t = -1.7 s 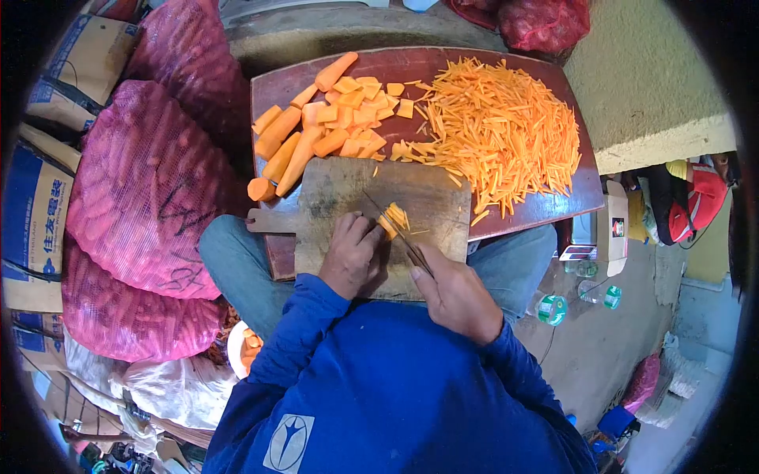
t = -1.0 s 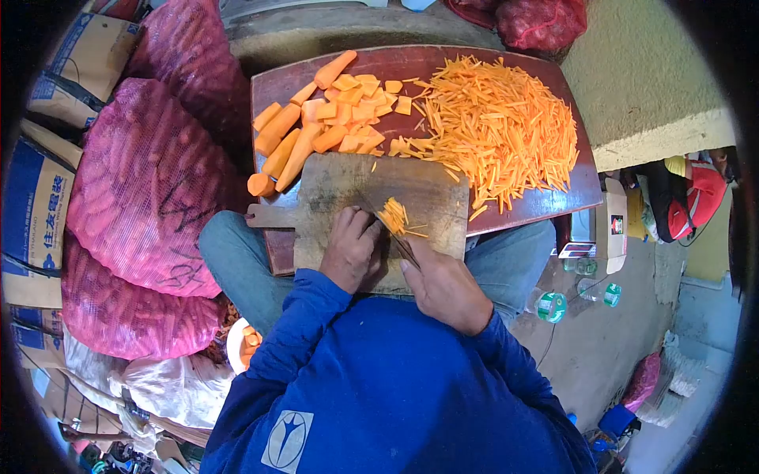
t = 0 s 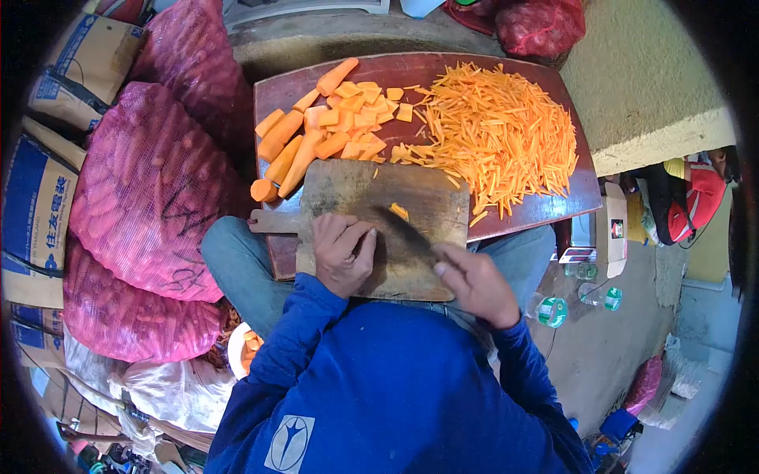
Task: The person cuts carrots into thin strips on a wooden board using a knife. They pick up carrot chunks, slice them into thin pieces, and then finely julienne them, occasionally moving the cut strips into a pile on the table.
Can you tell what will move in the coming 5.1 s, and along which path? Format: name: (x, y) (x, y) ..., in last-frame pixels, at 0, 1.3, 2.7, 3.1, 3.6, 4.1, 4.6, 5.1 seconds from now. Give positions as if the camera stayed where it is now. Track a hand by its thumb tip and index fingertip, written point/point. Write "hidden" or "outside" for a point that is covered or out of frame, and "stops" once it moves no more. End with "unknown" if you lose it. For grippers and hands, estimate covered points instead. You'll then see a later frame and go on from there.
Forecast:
kitchen knife: (412, 235) (422, 224) (444, 227) (420, 242) (428, 240) (434, 247) (439, 249) (422, 246)
carrot chunk: (404, 113) (404, 113) (387, 212) (382, 213) (389, 225) (403, 237) (410, 228) (408, 230)
carrot chunk: (395, 94) (395, 94) (377, 209) (374, 210) (377, 209) (371, 208) stops
left hand: (369, 232)/(367, 229) (424, 148)/(422, 140) (378, 209)/(386, 186) (368, 225)/(379, 197) (372, 233)/(382, 216) (380, 242)/(390, 221) (392, 247)/(401, 230) (395, 258)/(404, 236)
right hand: (440, 266)/(435, 249) (436, 269)/(442, 237) (456, 266)/(456, 242) (439, 278)/(437, 254) (441, 278)/(440, 251) (449, 285)/(447, 262) (453, 289)/(453, 268) (434, 287)/(437, 260)

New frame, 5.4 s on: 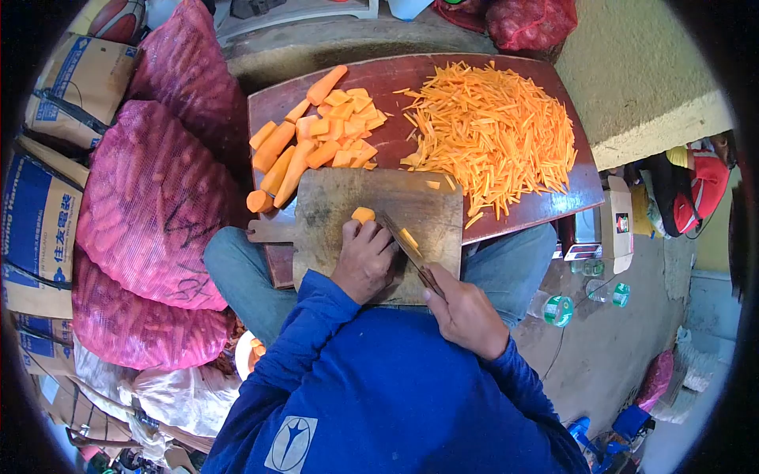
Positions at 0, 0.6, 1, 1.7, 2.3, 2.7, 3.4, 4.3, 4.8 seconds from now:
kitchen knife: (409, 249) (412, 247) (411, 251) (408, 246) (403, 239) (412, 231) (452, 204) (407, 251) (401, 247)
carrot chunk: (363, 216) (363, 216) (363, 216) (363, 216) (363, 216) (363, 216) (376, 225) (386, 224) (386, 227)
left hand: (391, 264)/(399, 241) (394, 259)/(401, 242) (392, 261)/(399, 242) (392, 262)/(395, 238) (389, 258)/(392, 237) (389, 255)/(393, 237) (372, 239)/(378, 222) (376, 249)/(385, 227) (373, 250)/(380, 225)
right hand: (426, 295)/(429, 268) (431, 292)/(431, 266) (427, 291)/(431, 266) (423, 286)/(425, 263) (420, 283)/(422, 262) (426, 268)/(425, 253) (474, 235)/(469, 220) (424, 293)/(425, 266) (412, 278)/(414, 260)

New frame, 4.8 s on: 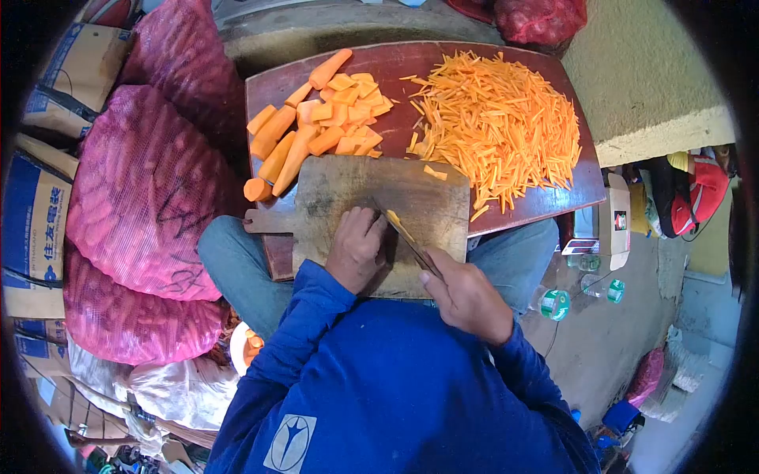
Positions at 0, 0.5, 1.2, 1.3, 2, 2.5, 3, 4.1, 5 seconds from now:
kitchen knife: (409, 241) (396, 230) (389, 237) (387, 233) (390, 242) (493, 152) (444, 205) stops
left hand: (377, 241)/(386, 217) (375, 241)/(381, 218) (375, 246)/(377, 224) (377, 245)/(380, 224) (366, 232)/(365, 230) (374, 232)/(372, 231) (376, 232)/(373, 229) (379, 105)/(374, 79) (382, 123)/(387, 97)
right hand: (420, 273)/(422, 254) (412, 272)/(414, 248) (405, 274)/(410, 252) (405, 272)/(410, 250) (416, 273)/(410, 257) (501, 191)/(501, 182) (457, 240)/(458, 227) (456, 241)/(458, 232) (452, 242)/(455, 226)

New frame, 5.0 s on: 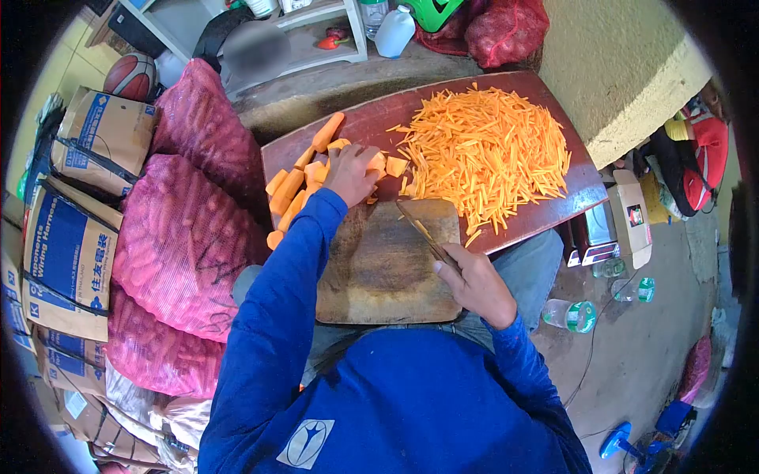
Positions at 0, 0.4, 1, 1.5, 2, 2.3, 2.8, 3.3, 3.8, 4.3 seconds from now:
kitchen knife: (427, 237) (429, 236) (407, 261) (410, 251) (442, 225) (421, 240) (417, 256) (415, 266) (415, 269) (401, 249)
carrot chunk: (375, 162) (370, 170) (384, 253) (373, 243) (393, 256) (406, 263) (405, 253) stops
carrot chunk: hidden (364, 173) (379, 249) (374, 239) (363, 235) stops
left hand: (375, 173)/(375, 150) (373, 182)/(369, 158) (385, 270)/(375, 236) (372, 256)/(365, 234) (355, 241)/(348, 227) (402, 281)/(402, 260) (407, 271)/(402, 252) (397, 277)/(403, 254) stops
right hand: (436, 265)/(441, 252) (438, 265)/(442, 253) (420, 284)/(420, 270) (422, 280)/(424, 268) (451, 249)/(450, 235) (438, 263)/(440, 252) (434, 288)/(434, 265) (432, 307)/(433, 277) (423, 296)/(425, 271) (415, 283)/(416, 260)

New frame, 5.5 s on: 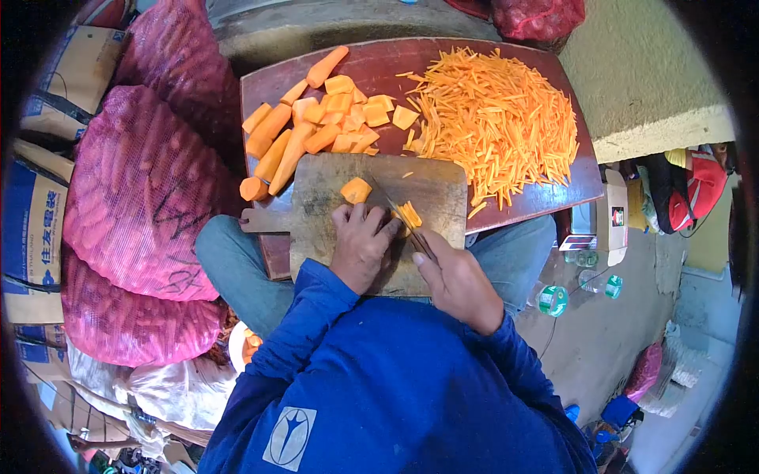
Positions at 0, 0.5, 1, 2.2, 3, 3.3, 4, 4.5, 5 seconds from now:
kitchen knife: (406, 222) (415, 246) (409, 243) (405, 230) (459, 155) (429, 200) (397, 230) (396, 241) (390, 234)
carrot chunk: (408, 216) (406, 220) (405, 221) (404, 220) (453, 149) hidden hidden hidden hidden
carrot chunk: (356, 190) (356, 190) (356, 190) (356, 190) (365, 214) (383, 222) stops
left hand: (390, 241)/(398, 221) (387, 244)/(392, 222) (386, 244)/(389, 226) (381, 246)/(382, 226) (365, 230)/(366, 215) (385, 243)/(385, 225) (377, 249)/(384, 221) (374, 246)/(378, 223) (374, 246)/(377, 224)
right hand: (420, 263)/(421, 234) (426, 285)/(427, 258) (418, 273)/(418, 248) (422, 273)/(422, 253) (478, 191)/(477, 173) (456, 240)/(456, 216) (413, 268)/(409, 239) (412, 274)/(410, 248) (399, 260)/(397, 234)

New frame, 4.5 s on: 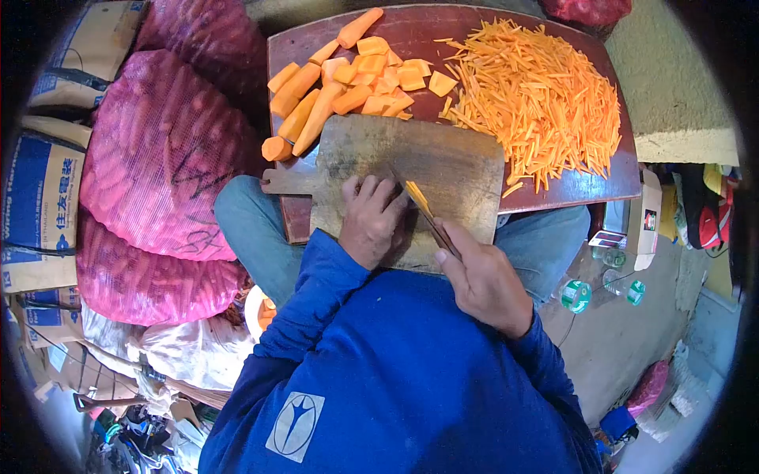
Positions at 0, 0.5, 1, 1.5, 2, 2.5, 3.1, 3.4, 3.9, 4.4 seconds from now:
kitchen knife: (425, 213) (418, 205) (421, 210) (413, 206) (401, 192) (403, 203) (449, 190) (494, 175) (480, 177) (480, 191)
carrot chunk: (414, 196) (412, 191) (415, 193) (416, 194) (413, 191) (414, 194) (442, 163) (488, 138) stops
left hand: (400, 216)/(407, 192) (401, 216)/(406, 193) (396, 221)/(403, 192) (396, 220)/(403, 195) (392, 222)/(398, 197) (391, 221)/(394, 199) (377, 199)/(374, 197) (415, 144)/(414, 131) (416, 95)/(413, 75) (416, 120)/(406, 89)
right hand: (438, 251)/(439, 222) (426, 234)/(426, 205) (430, 242)/(429, 209) (427, 248)/(426, 217) (419, 236)/(419, 207) (418, 245)/(416, 219) (471, 240)/(469, 217) (506, 212)/(509, 188) (495, 224)/(496, 200) (487, 227)/(486, 204)

